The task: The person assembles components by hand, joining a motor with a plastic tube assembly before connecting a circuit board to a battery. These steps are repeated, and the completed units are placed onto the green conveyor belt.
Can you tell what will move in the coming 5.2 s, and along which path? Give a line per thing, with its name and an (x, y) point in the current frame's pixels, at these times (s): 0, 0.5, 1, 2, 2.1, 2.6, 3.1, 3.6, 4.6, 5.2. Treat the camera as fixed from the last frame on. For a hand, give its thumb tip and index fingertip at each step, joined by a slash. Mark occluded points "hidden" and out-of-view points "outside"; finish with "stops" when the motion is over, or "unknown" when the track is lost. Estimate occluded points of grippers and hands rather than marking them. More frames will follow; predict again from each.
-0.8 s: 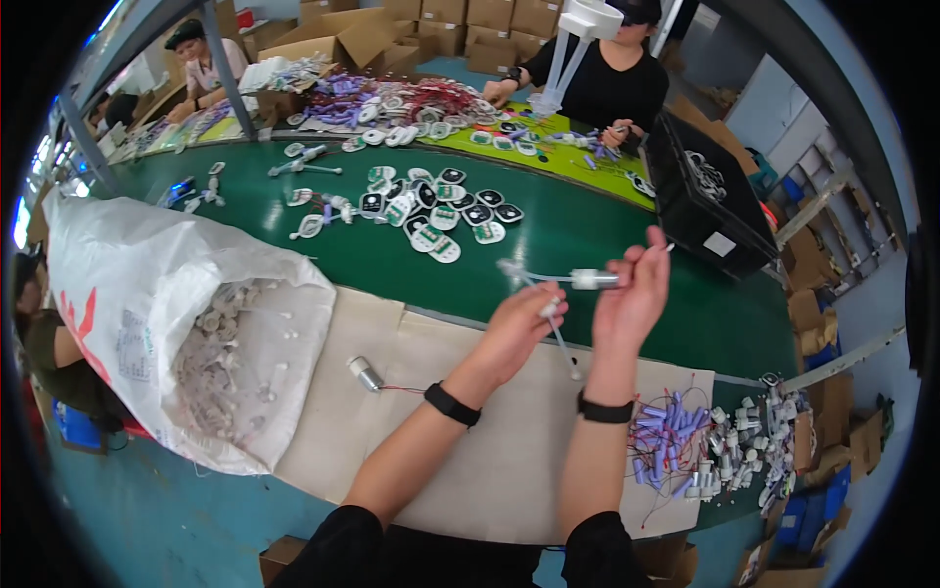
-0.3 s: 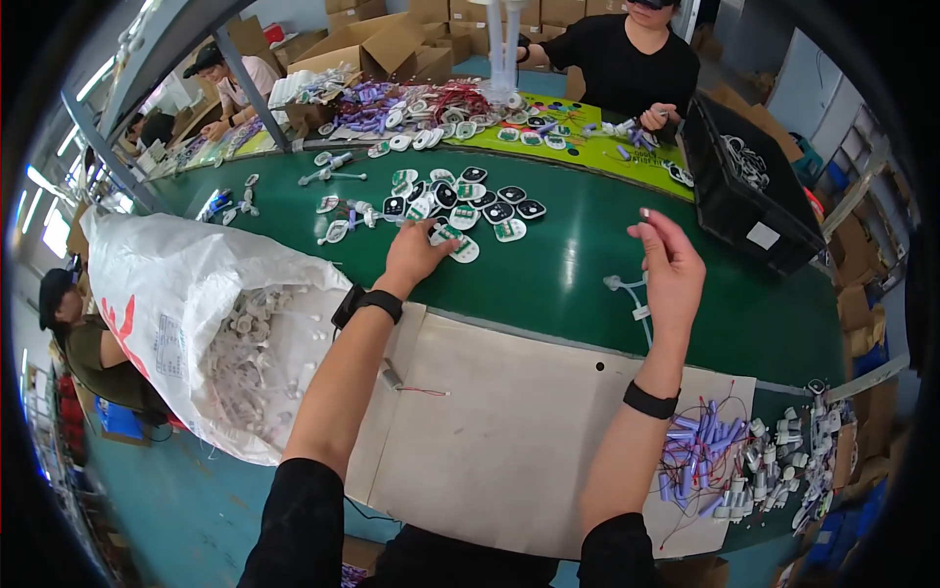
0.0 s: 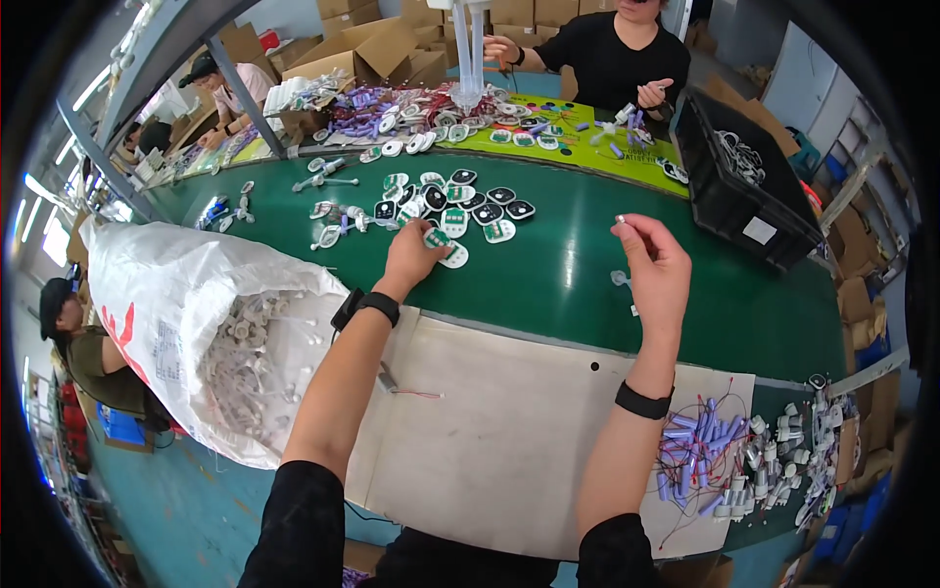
motor with plastic tube assembly: (624, 282) hidden hidden hidden hidden hidden (609, 342) (607, 343) (545, 271) (530, 257)
white cover with green circuit board: (436, 238) (485, 270) (510, 259) (516, 261) (516, 262) (516, 260) (519, 262) (521, 267) (476, 219) (469, 219)
left hand: (448, 251)/(428, 230) (492, 260)/(477, 247) (500, 259)/(502, 240) (513, 268)/(520, 264) (514, 268)/(521, 264) (503, 263)/(503, 242) (508, 266)/(508, 241) (513, 271)/(511, 246) (475, 213)/(476, 198) (398, 429)/(381, 387)
right hand: (624, 226)/(622, 219) (578, 253)/(577, 248) (546, 269)/(547, 265) (529, 272)/(531, 267) (529, 272)/(531, 267) (534, 271)/(532, 265) (532, 270)/(532, 263) (532, 271)/(530, 266) (679, 245)/(676, 228) (685, 341)/(694, 296)

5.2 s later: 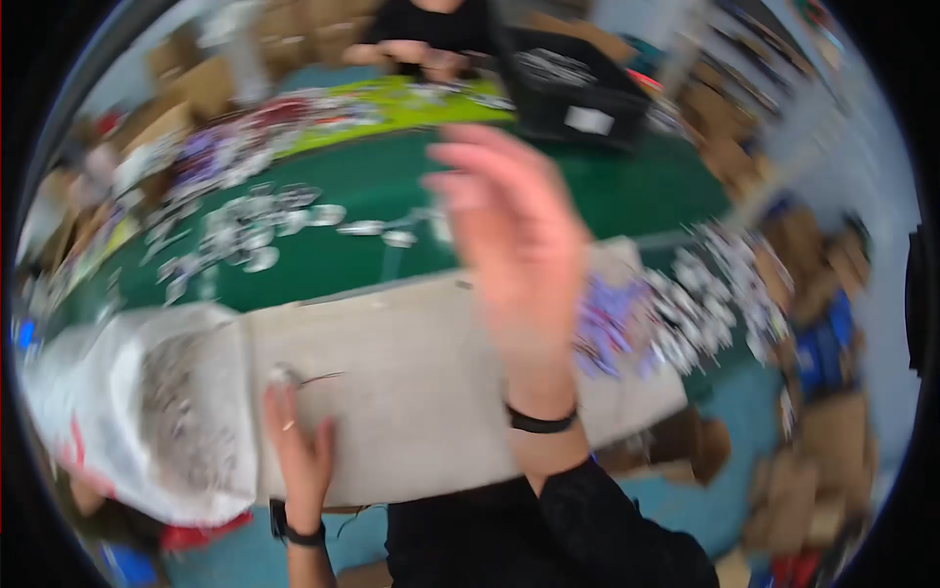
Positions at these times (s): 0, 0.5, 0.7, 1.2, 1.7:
small silver motor with white pump head: hidden (655, 287) (652, 284) (699, 261) (514, 272)
left hand: (323, 422)/(290, 388) (321, 438)/(290, 410) stops
right hand: (459, 198)/(450, 163) (686, 290)/(681, 274) (661, 288)/(656, 271) (688, 258)/(689, 252) (513, 265)/(497, 245)

